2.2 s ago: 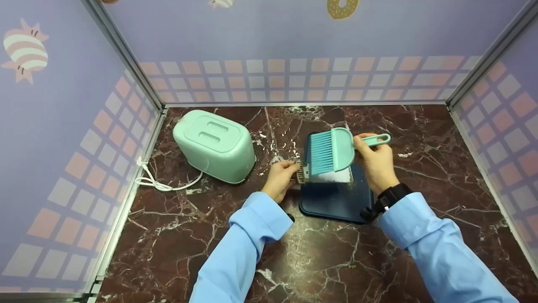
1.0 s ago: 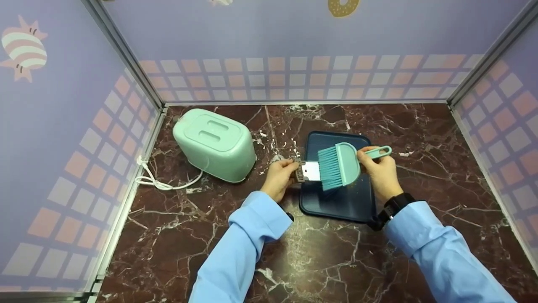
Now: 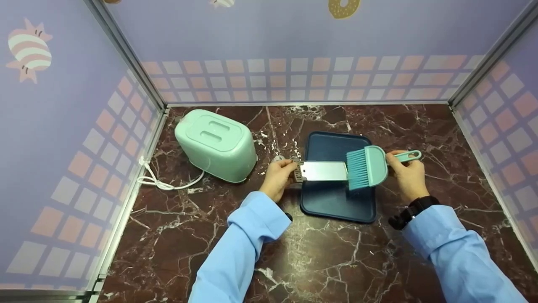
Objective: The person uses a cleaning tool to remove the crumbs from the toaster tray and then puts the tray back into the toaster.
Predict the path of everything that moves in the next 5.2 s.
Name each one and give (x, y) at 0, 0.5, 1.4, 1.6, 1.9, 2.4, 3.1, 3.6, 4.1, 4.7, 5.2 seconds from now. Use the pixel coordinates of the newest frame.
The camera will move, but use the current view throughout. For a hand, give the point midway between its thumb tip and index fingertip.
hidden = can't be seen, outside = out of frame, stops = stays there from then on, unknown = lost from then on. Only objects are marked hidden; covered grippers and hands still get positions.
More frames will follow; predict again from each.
teal hand brush: (374, 166) (380, 164) (374, 150) (373, 151) (373, 153) (372, 159) (373, 168) (376, 169) (381, 156) (346, 141) (329, 143)
right hand: (384, 151) (389, 150) (384, 142) (382, 145) (381, 145) (382, 151) (382, 158) (386, 158) (391, 146) (356, 132) (338, 132)

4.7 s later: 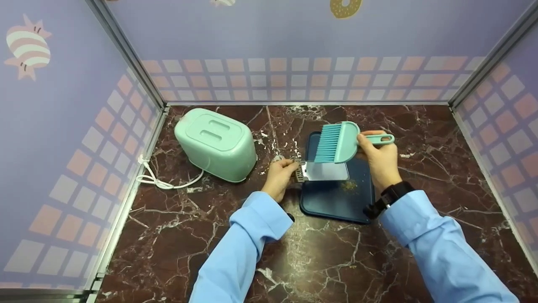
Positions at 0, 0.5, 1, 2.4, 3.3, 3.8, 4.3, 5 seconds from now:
teal hand brush: (346, 141) (330, 143) (336, 149) (377, 156) (349, 142) (329, 147) (326, 153) (335, 155)
right hand: (357, 132) (339, 133) (343, 138) (384, 144) (360, 132) (339, 136) (334, 141) (342, 143)

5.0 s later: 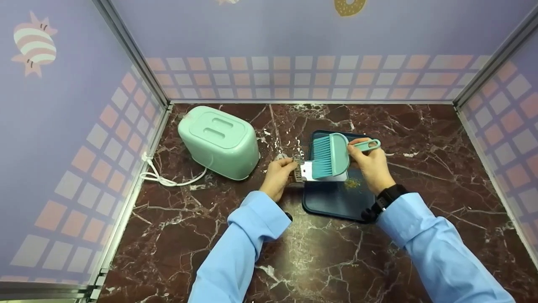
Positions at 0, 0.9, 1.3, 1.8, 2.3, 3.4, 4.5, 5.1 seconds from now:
teal hand brush: (338, 154) (365, 157) (372, 157) (370, 150) (341, 147) (332, 163) (366, 164) (371, 162)
metal toaster crumb tray: (321, 174) (319, 170) (318, 169) (318, 169) (322, 173) (305, 171) (318, 168) (318, 167)
right hand: (345, 142) (372, 145) (378, 145) (379, 139) (353, 137) (341, 150) (374, 150) (378, 150)

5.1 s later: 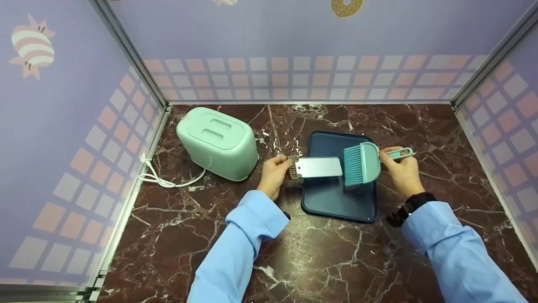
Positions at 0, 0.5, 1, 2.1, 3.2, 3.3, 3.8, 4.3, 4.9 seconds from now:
teal hand brush: (369, 162) (368, 155) (366, 153) (370, 167) (384, 154) (383, 152) (364, 139) (339, 137) (330, 142)
right hand: (377, 150) (379, 144) (374, 145) (381, 156) (397, 145) (395, 142) (375, 131) (350, 128) (338, 132)

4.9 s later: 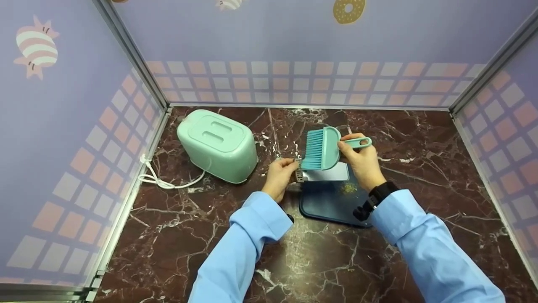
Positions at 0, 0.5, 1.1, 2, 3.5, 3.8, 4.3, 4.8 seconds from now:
teal hand brush: (330, 147) (349, 150) (365, 152) (365, 142) (344, 151) (355, 153) (366, 155) (369, 155)
right hand: (337, 137) (356, 140) (371, 142) (374, 133) (351, 141) (361, 142) (373, 145) (375, 146)

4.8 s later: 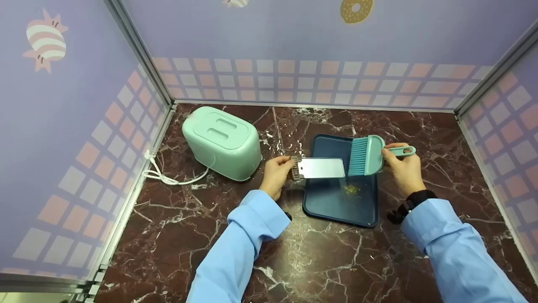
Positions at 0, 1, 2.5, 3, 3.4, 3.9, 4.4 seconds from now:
teal hand brush: (374, 155) (341, 145) (359, 163) (368, 164) (372, 162) (373, 155) (369, 155)
right hand: (380, 146) (350, 136) (367, 151) (376, 152) (380, 150) (385, 146) (380, 147)

